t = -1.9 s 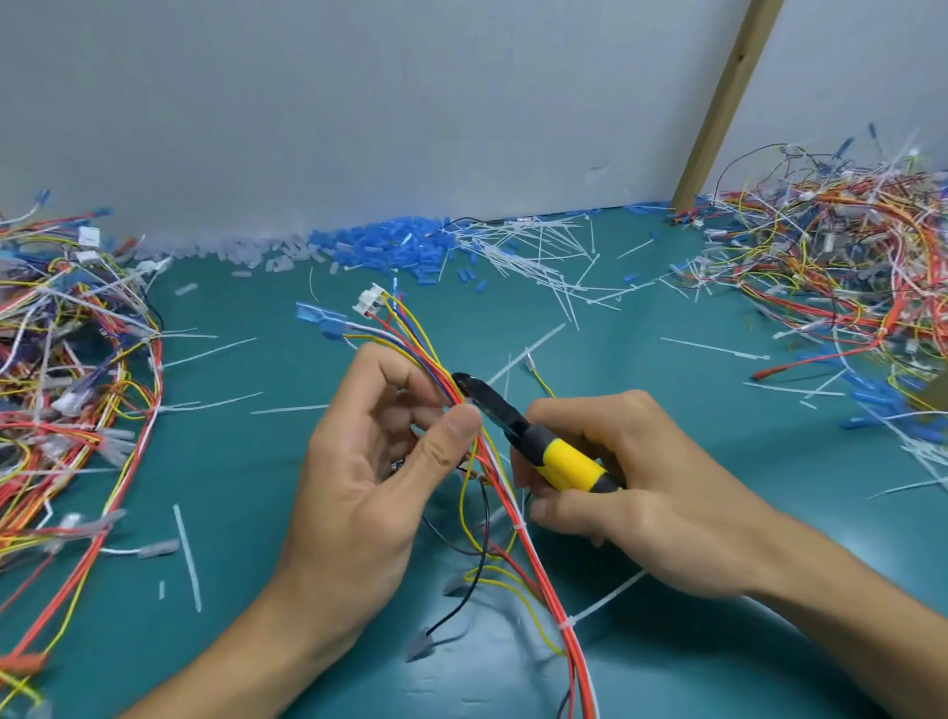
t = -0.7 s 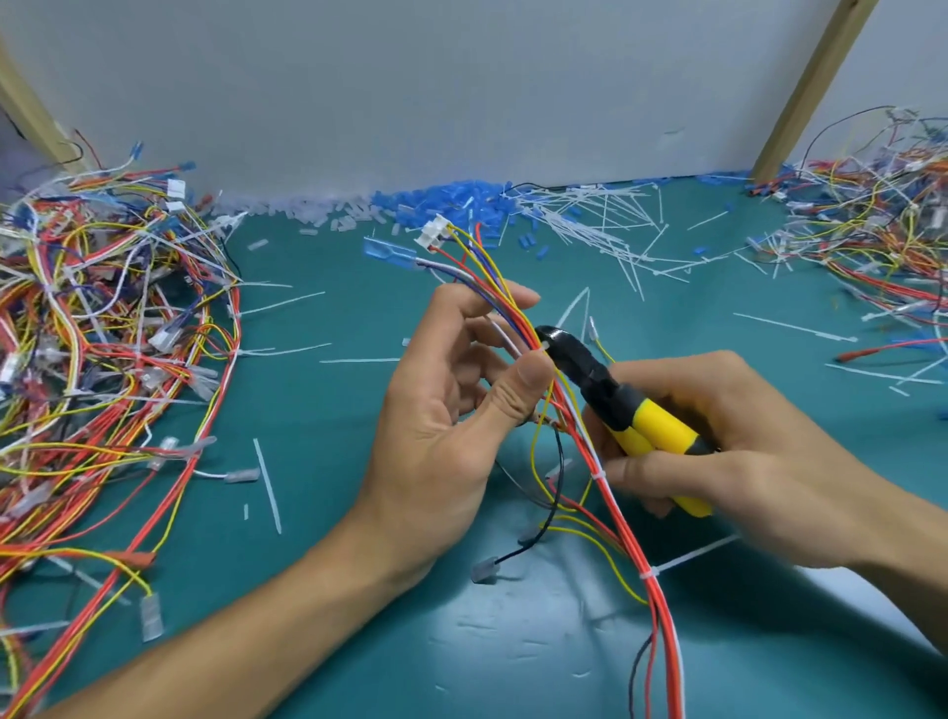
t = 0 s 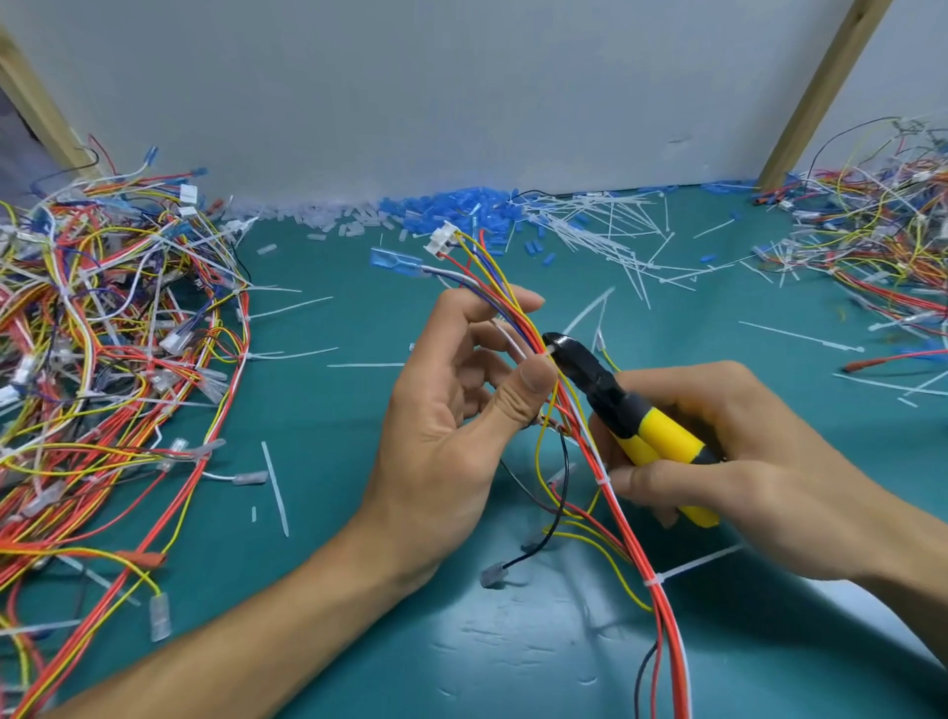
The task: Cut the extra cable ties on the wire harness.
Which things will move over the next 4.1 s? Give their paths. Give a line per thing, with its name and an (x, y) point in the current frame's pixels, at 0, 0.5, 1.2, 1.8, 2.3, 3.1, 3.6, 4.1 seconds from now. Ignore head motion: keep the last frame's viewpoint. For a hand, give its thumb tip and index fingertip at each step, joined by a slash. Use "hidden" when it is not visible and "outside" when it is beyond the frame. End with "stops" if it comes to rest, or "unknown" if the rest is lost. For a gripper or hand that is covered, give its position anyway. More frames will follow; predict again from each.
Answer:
right hand: (613, 483)/(627, 467) (619, 480)/(617, 463) (618, 470)/(620, 458) (618, 472)/(622, 459) (600, 471)/(618, 464) (604, 471)/(607, 457) unknown

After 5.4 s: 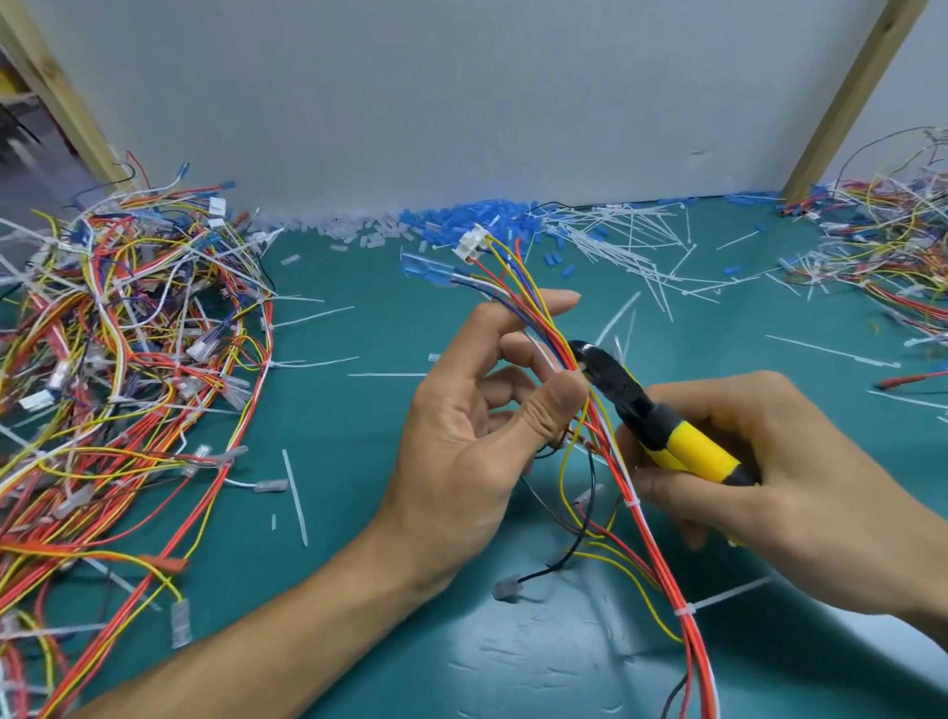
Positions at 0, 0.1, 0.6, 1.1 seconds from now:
right hand: (632, 477)/(629, 466) (641, 478)/(639, 468) stops

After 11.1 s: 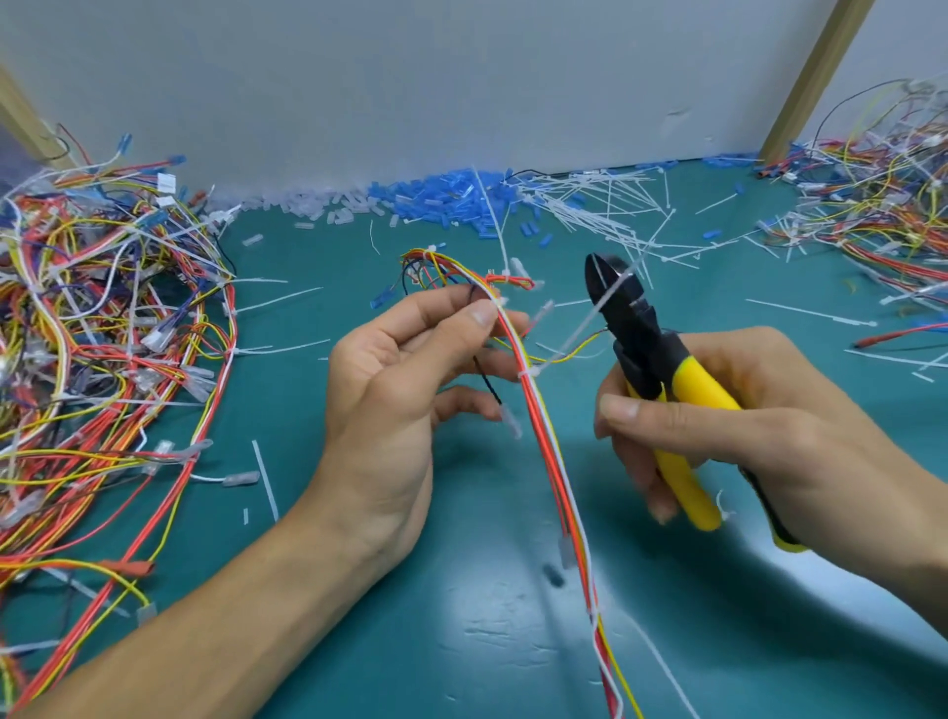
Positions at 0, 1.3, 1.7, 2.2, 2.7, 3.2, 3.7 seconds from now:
multicolored wire harness: hidden (543, 374) (624, 332) (540, 365) (506, 356) (554, 361) hidden
yellow-handled cutting pliers: hidden (662, 412) (686, 363) (641, 397) (659, 377) (636, 406) hidden

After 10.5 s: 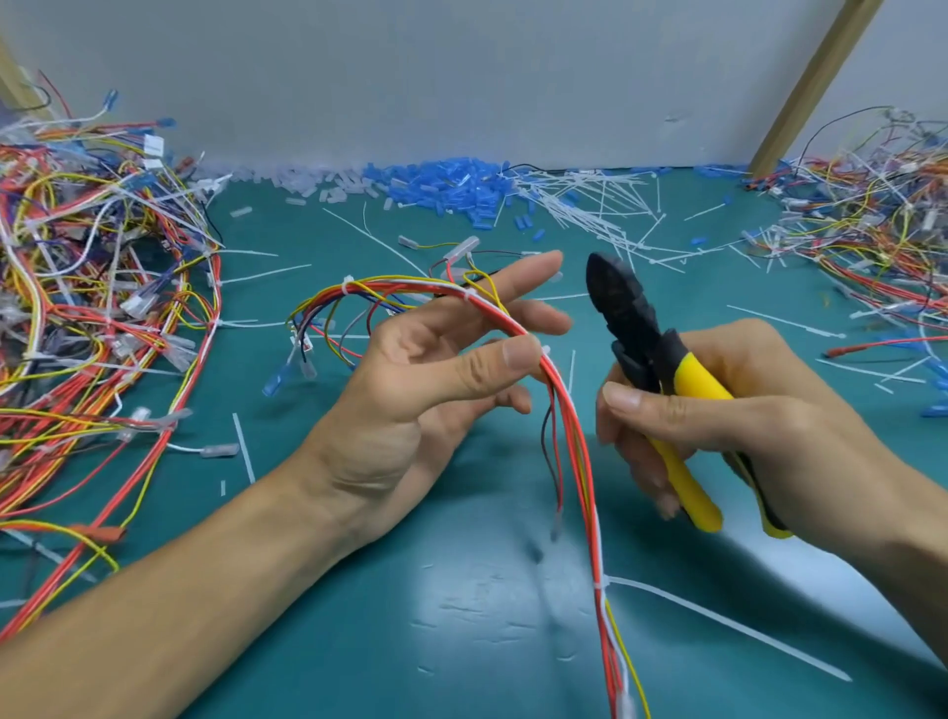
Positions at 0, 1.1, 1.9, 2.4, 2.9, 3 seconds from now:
multicolored wire harness: hidden (542, 321) (474, 288) (509, 306) (519, 319) (523, 316)
yellow-handled cutting pliers: hidden (640, 358) (596, 384) (611, 399) stops

